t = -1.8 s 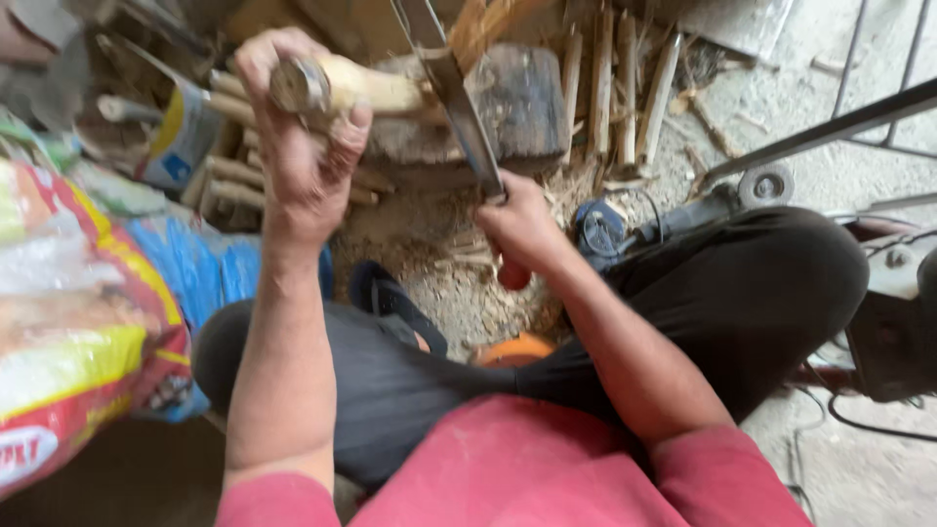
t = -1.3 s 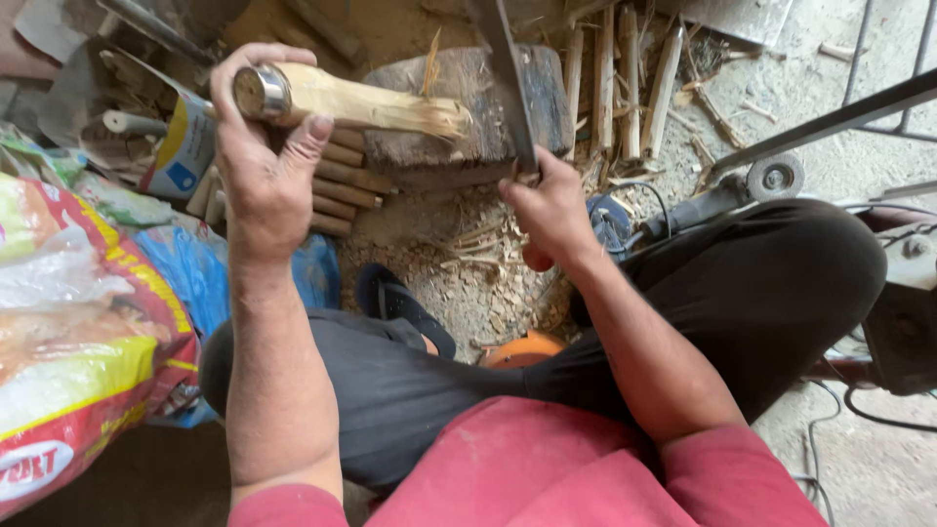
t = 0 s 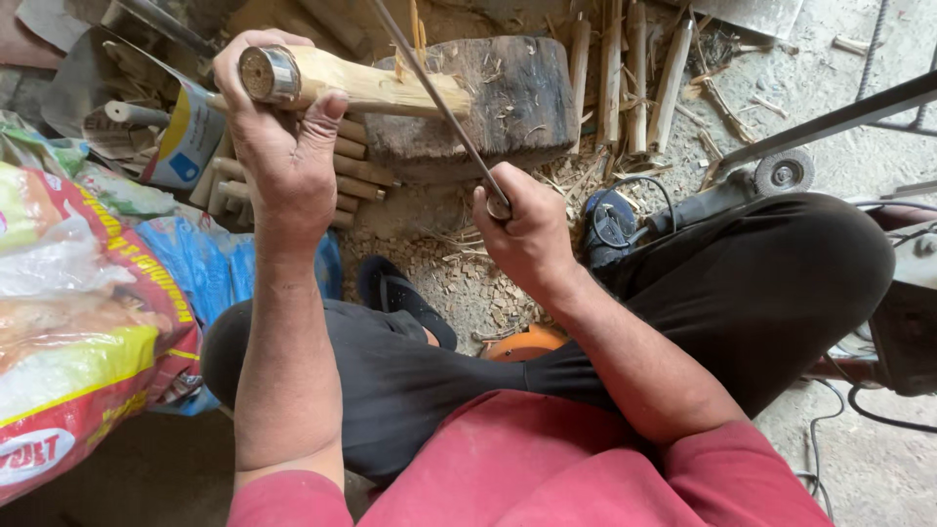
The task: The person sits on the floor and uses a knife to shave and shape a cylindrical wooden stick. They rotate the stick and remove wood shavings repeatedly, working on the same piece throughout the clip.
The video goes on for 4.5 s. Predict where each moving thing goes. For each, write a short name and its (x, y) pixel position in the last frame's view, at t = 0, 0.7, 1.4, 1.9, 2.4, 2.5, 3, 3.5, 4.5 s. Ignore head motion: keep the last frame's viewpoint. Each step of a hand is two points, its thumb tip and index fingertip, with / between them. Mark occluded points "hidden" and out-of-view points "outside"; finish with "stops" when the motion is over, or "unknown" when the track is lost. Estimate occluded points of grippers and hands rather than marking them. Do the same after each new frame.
pale wooden stick with metal ring: (359, 86) (348, 75) (344, 72) (352, 82) (361, 94) (355, 99) (359, 91) (357, 87) (374, 97)
long knife with red handle: (436, 100) (425, 105) (432, 94) (419, 92) (448, 96) (408, 106) (445, 112) (421, 78) (436, 54)
left hand: (343, 102)/(279, 48) (328, 79)/(255, 58) (320, 85)/(238, 44) (340, 89)/(280, 47) (341, 114)/(291, 63) (340, 108)/(288, 56) (352, 107)/(297, 53) (378, 111)/(351, 63) (404, 116)/(377, 89)
right hand: (480, 192)/(496, 203) (469, 206)/(486, 214) (474, 202)/(486, 208) (480, 208)/(472, 199) (480, 201)/(485, 207) (479, 203)/(484, 206) (470, 227)/(478, 221) (462, 236)/(472, 232) (470, 226)/(480, 227)

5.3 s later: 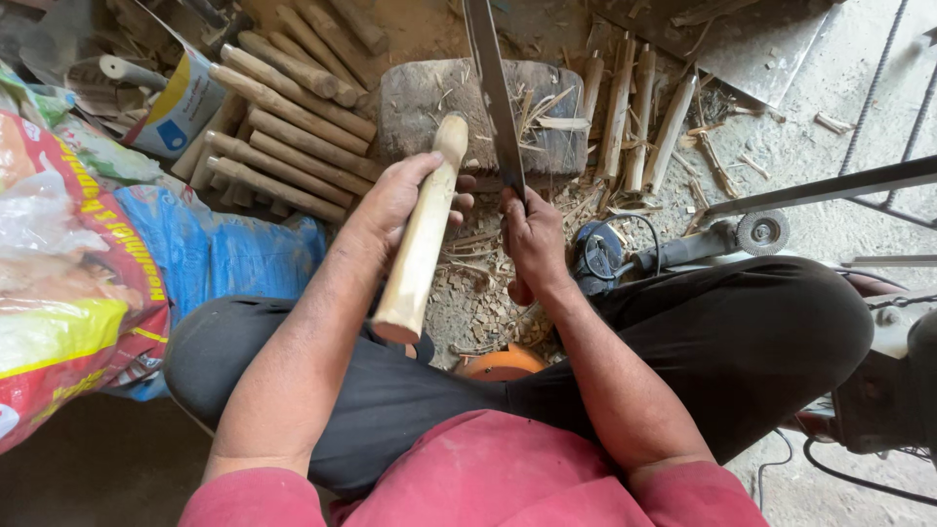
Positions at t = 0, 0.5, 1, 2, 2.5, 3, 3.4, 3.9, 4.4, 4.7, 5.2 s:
pale wooden stick with metal ring: (423, 231) (345, 149) (379, 82) (352, 80) (373, 73) (375, 88) (378, 94) (398, 125) (437, 122) (450, 132) (466, 148)
long knife with red handle: (501, 110) (450, 121) (475, 117) (463, 127) (479, 119) (499, 126) (457, 139) (535, 91) (484, 85) stops
left hand: (436, 152)/(455, 162) (269, 74)/(359, 105) (371, 50)/(338, 6) (365, 62)/(290, 29) (366, 76)/(293, 38) (382, 77)/(323, 40) (380, 76)/(361, 52) (387, 96)/(392, 76) (408, 140)/(440, 119) (463, 170)/(436, 99) (485, 188)/(459, 115)
right hand: (509, 196)/(499, 208) (488, 197)/(488, 204) (495, 191)/(489, 201) (491, 191)/(487, 195) (490, 196)/(489, 201) (487, 198)/(484, 209) (474, 208)/(476, 219) (531, 206)/(511, 213) (510, 232)/(499, 221) (517, 238)/(503, 227) (517, 232)/(513, 212)

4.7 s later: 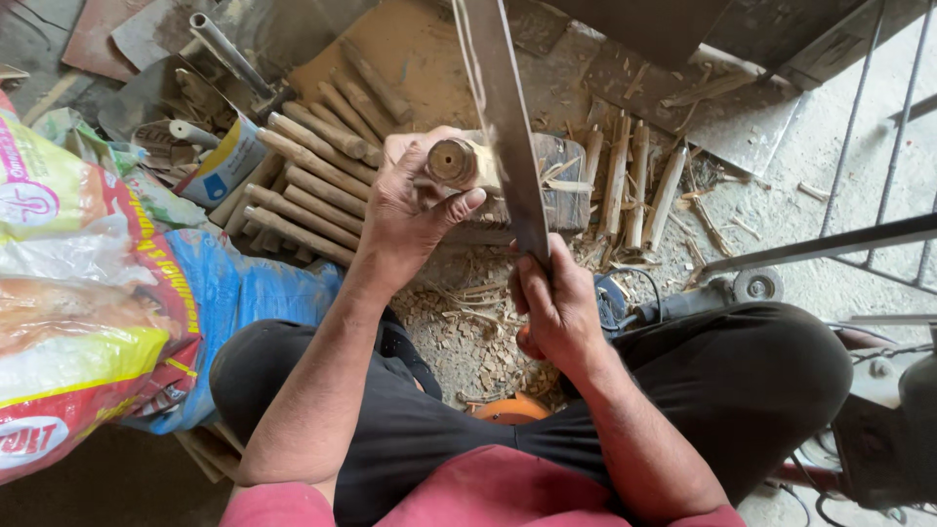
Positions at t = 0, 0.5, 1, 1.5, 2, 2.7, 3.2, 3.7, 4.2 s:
pale wooden stick with metal ring: (471, 164) (485, 177) (486, 182) (485, 177) (485, 183) (463, 165) (452, 162) stops
long knife with red handle: (507, 132) (505, 128) (506, 136) (505, 136) (499, 151) (482, 134) (476, 128) (466, 120) (463, 119)
left hand: (482, 196)/(461, 138) (500, 211)/(481, 149) (502, 214)/(483, 153) (507, 211)/(482, 150) (508, 203)/(479, 139) (477, 197)/(448, 134) (467, 191)/(439, 128) (468, 189)/(449, 138) (463, 186)/(432, 128)
right hand: (526, 258)/(514, 248) (527, 251)/(523, 234) (528, 254)/(523, 234) (530, 255)/(530, 230) (523, 244)/(528, 228) (518, 253)/(512, 247) (503, 258)/(500, 260) (501, 254)/(501, 259) (507, 262)/(502, 246)

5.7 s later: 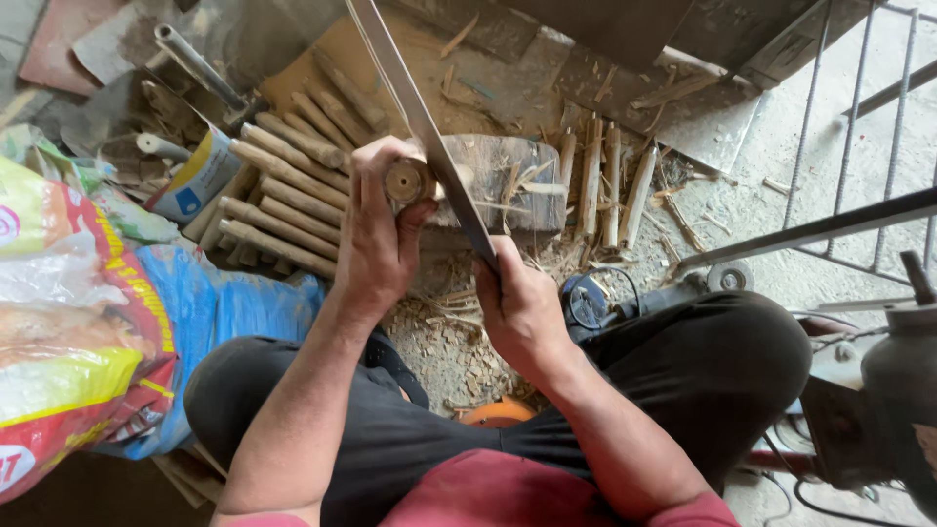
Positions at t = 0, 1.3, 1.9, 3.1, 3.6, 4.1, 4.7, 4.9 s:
pale wooden stick with metal ring: (420, 179) (427, 159) (425, 168) (423, 184) (436, 187) (430, 182) (406, 172) (414, 157)
long knife with red handle: (432, 143) (514, 136) (505, 143) (446, 160) (421, 136) (449, 143) (445, 164) (467, 156)
left hand: (437, 194)/(403, 140) (431, 181)/(402, 136) (430, 191)/(401, 141) (450, 203)/(410, 152) (453, 203)/(418, 153) (449, 207)/(414, 157) (446, 166)/(419, 121) (429, 186)/(404, 141)
right hand: (480, 256)/(480, 243) (488, 237)/(489, 233) (487, 239)/(488, 233) (469, 251)/(471, 243) (474, 254)/(474, 241) (478, 256)/(481, 248) (468, 236)/(472, 231) (476, 248)/(472, 239)

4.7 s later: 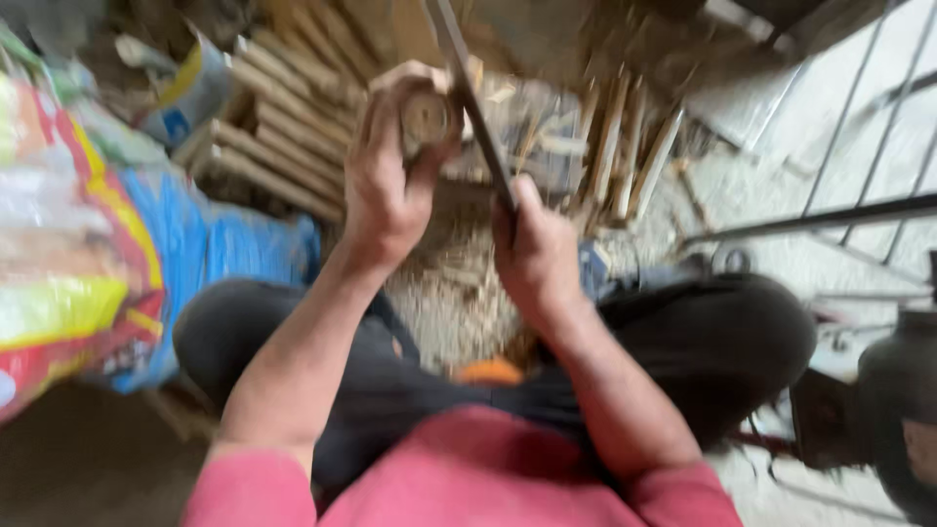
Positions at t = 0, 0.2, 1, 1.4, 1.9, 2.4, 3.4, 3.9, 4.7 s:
pale wooden stick with metal ring: (435, 117) (443, 100) (441, 117) (437, 123) (443, 146) (445, 132) (453, 126) (454, 128) (431, 118)
long knife with red handle: (476, 110) (500, 102) (476, 105) (472, 109) (467, 122) (480, 117) (496, 117) (487, 114) (514, 129)
left hand: (481, 112)/(455, 55) (457, 135)/(433, 78) (469, 139)/(435, 79) (475, 147)/(436, 80) (467, 141)/(438, 89) (476, 135)/(446, 72) (476, 153)/(437, 97) (479, 160)/(443, 110) (428, 100)/(434, 96)
right hand: (495, 195)/(500, 190) (500, 208)/(497, 197) (498, 208)/(502, 210) (505, 213)/(499, 202) (491, 209)/(493, 206) (483, 197)/(484, 198) (518, 234)/(518, 234) (511, 227)/(514, 222) (515, 236)/(511, 236)

